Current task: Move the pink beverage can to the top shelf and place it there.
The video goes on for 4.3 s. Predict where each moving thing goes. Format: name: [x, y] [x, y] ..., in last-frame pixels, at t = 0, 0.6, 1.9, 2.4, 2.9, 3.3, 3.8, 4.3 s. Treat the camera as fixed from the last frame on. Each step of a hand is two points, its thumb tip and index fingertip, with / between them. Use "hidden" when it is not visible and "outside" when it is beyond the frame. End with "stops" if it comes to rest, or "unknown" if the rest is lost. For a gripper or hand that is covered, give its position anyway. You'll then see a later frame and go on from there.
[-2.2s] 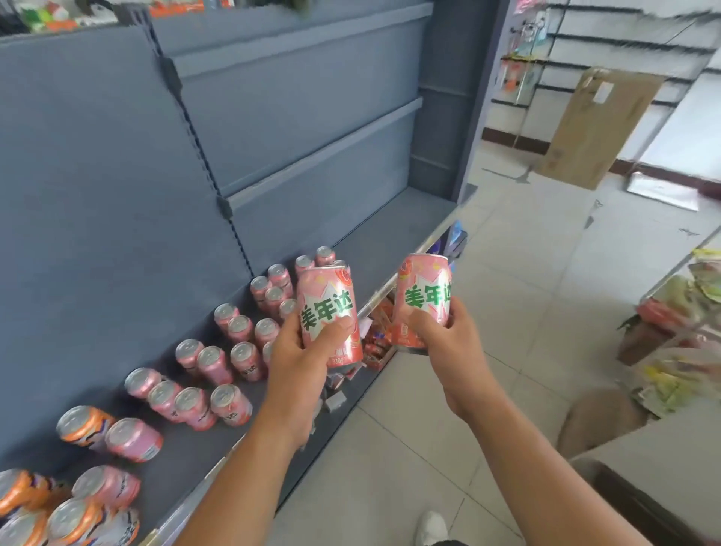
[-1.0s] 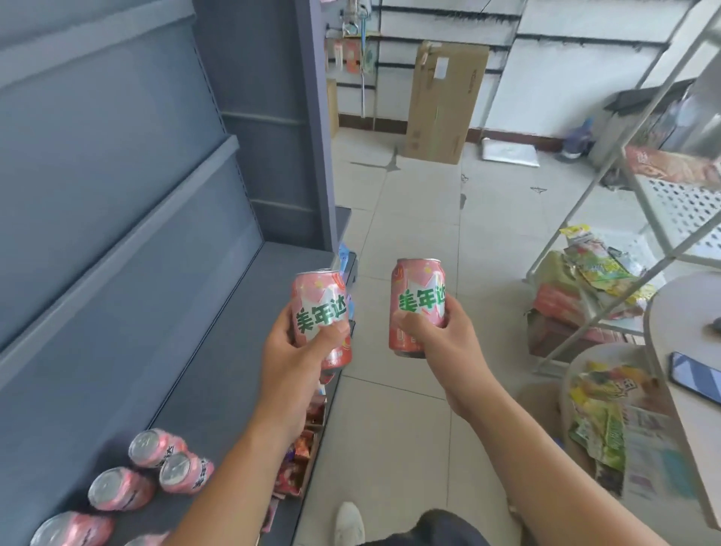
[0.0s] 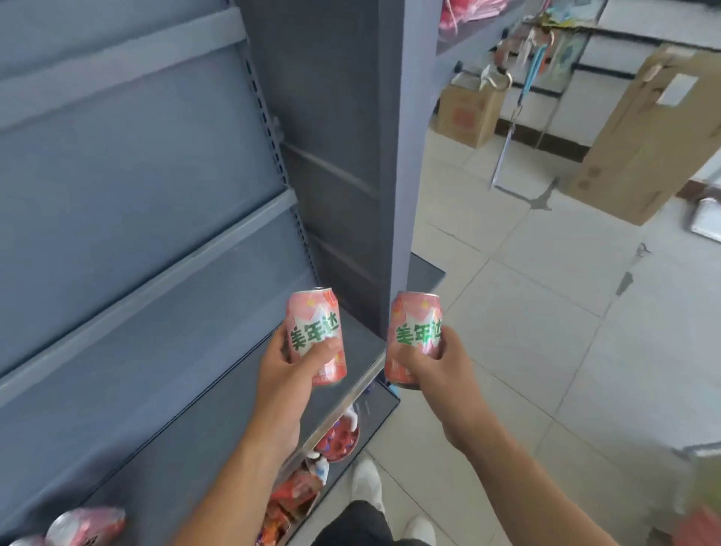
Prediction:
pink soda can: [315, 335] [295, 309] stops
pink soda can: [413, 338] [340, 281] [311, 288] stops
left hand: [337, 342]/[319, 317] [307, 297]/[291, 292] [309, 302]/[287, 299] [313, 311]/[288, 314] [317, 344]/[297, 341] [303, 371]/[274, 371] outside outside
right hand: [393, 349]/[409, 330] [331, 286]/[334, 283] [311, 308]/[310, 286] [321, 309]/[322, 286] [338, 325]/[323, 310] [322, 339]/[301, 331] [226, 485]/[194, 479] outside

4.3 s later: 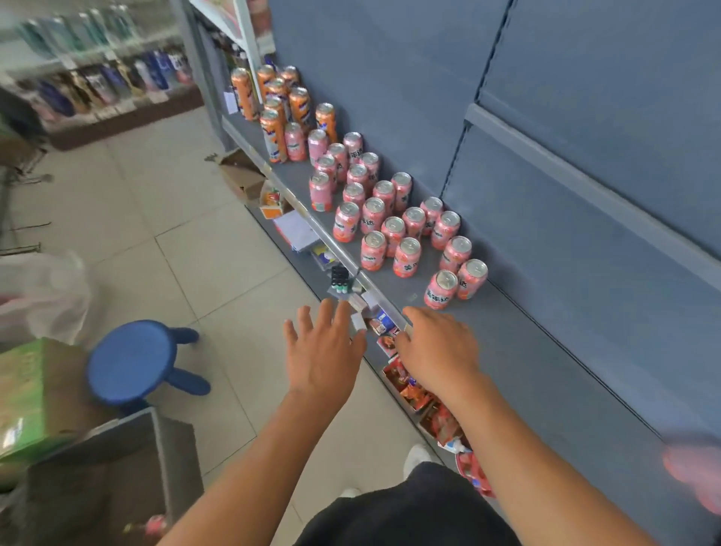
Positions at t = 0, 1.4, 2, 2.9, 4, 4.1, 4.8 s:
pink soda can: [373, 250] [373, 250] [377, 248] [382, 135] [396, 139] [401, 141] [489, 270]
pink soda can: [407, 257] [407, 257] [409, 255] [443, 176] [428, 173] [433, 182] [534, 344]
left hand: [360, 326]/[343, 302] [363, 244]/[362, 227] [378, 256]/[380, 240] [380, 107]/[402, 127] [395, 129]/[409, 147] [401, 135]/[413, 148] [491, 268]/[505, 275]
right hand: [404, 328]/[406, 318] [396, 248]/[429, 247] [386, 253]/[405, 255] [451, 159]/[441, 167] [421, 162]/[432, 167] [425, 168]/[441, 177] [535, 320]/[564, 343]

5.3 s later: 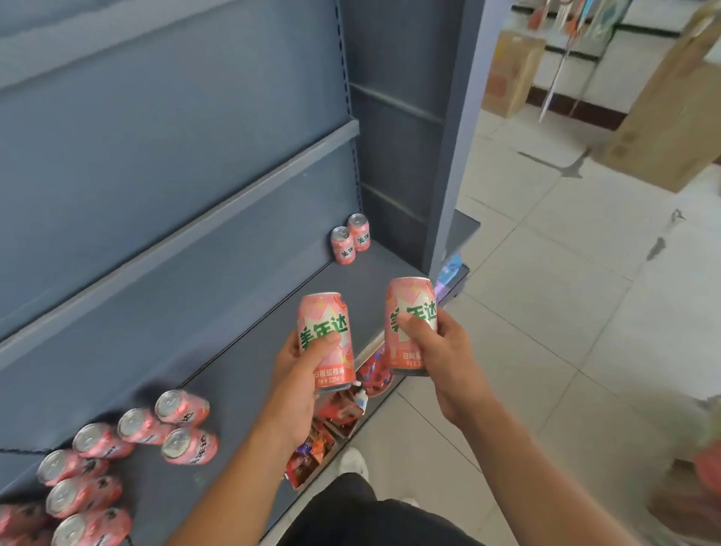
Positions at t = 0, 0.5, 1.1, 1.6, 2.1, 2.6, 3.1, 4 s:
pink soda can: [327, 340] [354, 251] [353, 237] [350, 240] [356, 240] stops
pink soda can: [410, 324] [409, 236] [377, 217] [372, 227] [372, 232] [372, 231] [371, 229] [373, 212]
left hand: [338, 342]/[333, 325] [366, 254]/[363, 253] [367, 242]/[354, 244] [370, 248]/[351, 251] [373, 254]/[355, 245] [375, 256]/[353, 252] [362, 262]/[340, 253] [342, 277]/[323, 277]
right hand: [397, 317]/[400, 312] [397, 237]/[403, 234] [367, 221]/[369, 222] [368, 240]/[372, 227] [371, 251]/[372, 232] [373, 251]/[371, 230] [370, 243]/[371, 225] [360, 243]/[350, 241]

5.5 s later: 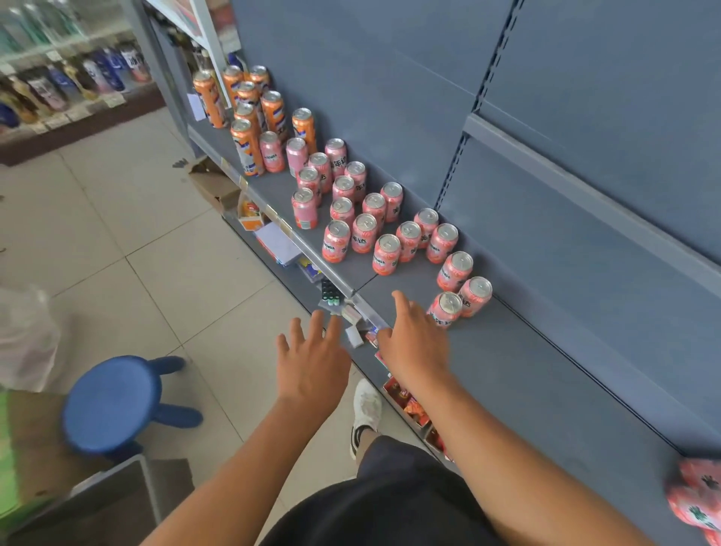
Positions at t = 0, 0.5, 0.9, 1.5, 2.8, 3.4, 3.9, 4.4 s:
pink soda can: [386, 254] [386, 254] [386, 254] [386, 253] [399, 201] [402, 186] [445, 214] [583, 390]
pink soda can: [444, 310] [444, 310] [444, 310] [445, 315] [435, 240] [436, 218] [478, 260] [619, 502]
left hand: [342, 346]/[335, 317] [354, 269]/[350, 247] [380, 256]/[382, 239] [389, 264]/[386, 242] [411, 165]/[418, 204] [404, 173]/[414, 186] [440, 211]/[457, 224] [606, 399]/[593, 401]
right hand: [387, 326]/[396, 292] [396, 270]/[394, 262] [418, 284]/[422, 275] [430, 303]/[466, 313] [431, 213]/[439, 221] [420, 194]/[451, 200] [469, 232]/[506, 245] [616, 470]/[666, 502]

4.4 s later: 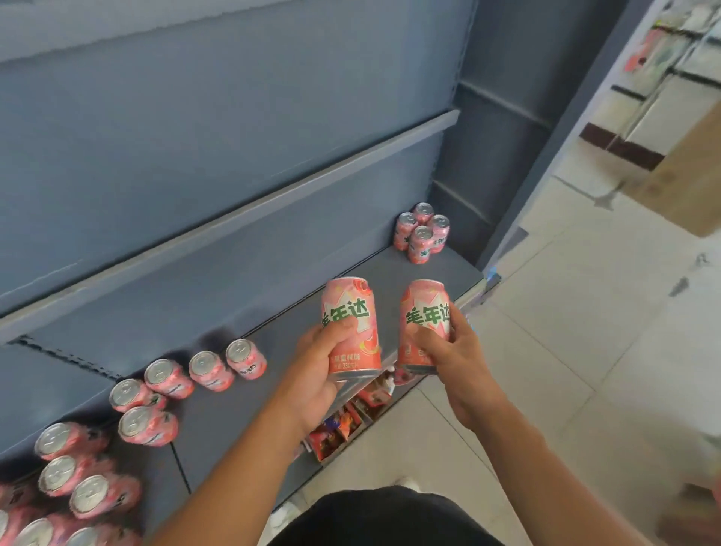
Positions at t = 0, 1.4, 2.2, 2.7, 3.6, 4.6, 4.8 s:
pink soda can: [350, 328] [488, 221] [447, 259] [434, 260] stops
pink soda can: [425, 325] [537, 217] [480, 235] [458, 238] [453, 245] stops
left hand: [360, 327]/[359, 319] [521, 206]/[497, 201] [474, 250]/[448, 236] [455, 253]/[434, 242] [457, 258]/[432, 249] [457, 246]/[437, 234] [467, 238]/[441, 232]
right hand: [407, 326]/[424, 299] [531, 211]/[535, 198] [477, 238]/[471, 222] [454, 247]/[455, 231] [462, 252]/[454, 229] [475, 212]/[458, 207] [482, 215]/[461, 212]

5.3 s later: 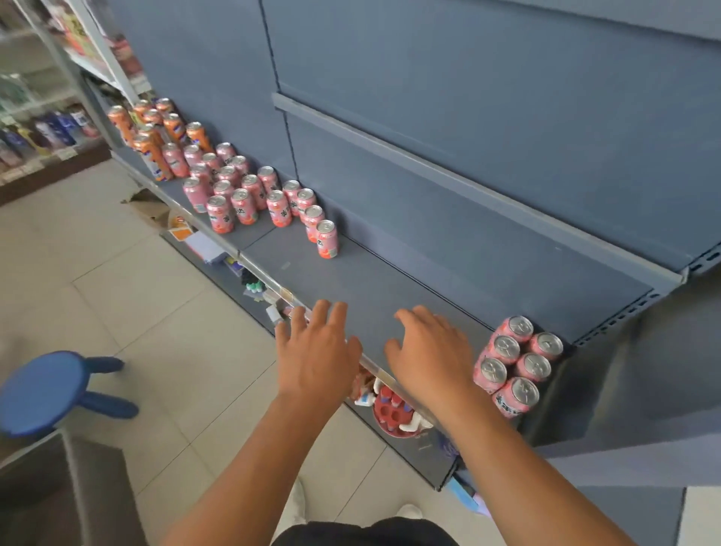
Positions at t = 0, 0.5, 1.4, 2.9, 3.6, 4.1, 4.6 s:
pink soda can: [314, 222] [314, 222] [314, 222] [314, 219] [278, 193] [272, 175] [280, 182]
pink soda can: [327, 239] [327, 239] [327, 239] [329, 241] [300, 233] [300, 200] [302, 206]
left hand: [351, 330]/[341, 302] [207, 314]/[202, 288] [197, 230]/[193, 213] [312, 230]/[317, 218] [276, 182]/[288, 198] [274, 154]/[287, 172] [276, 177]/[297, 191]
right hand: [396, 335]/[397, 314] [242, 298]/[256, 284] [231, 226]/[242, 226] [312, 236]/[331, 238] [295, 223]/[297, 226] [299, 182]/[302, 189] [287, 185]/[303, 200]

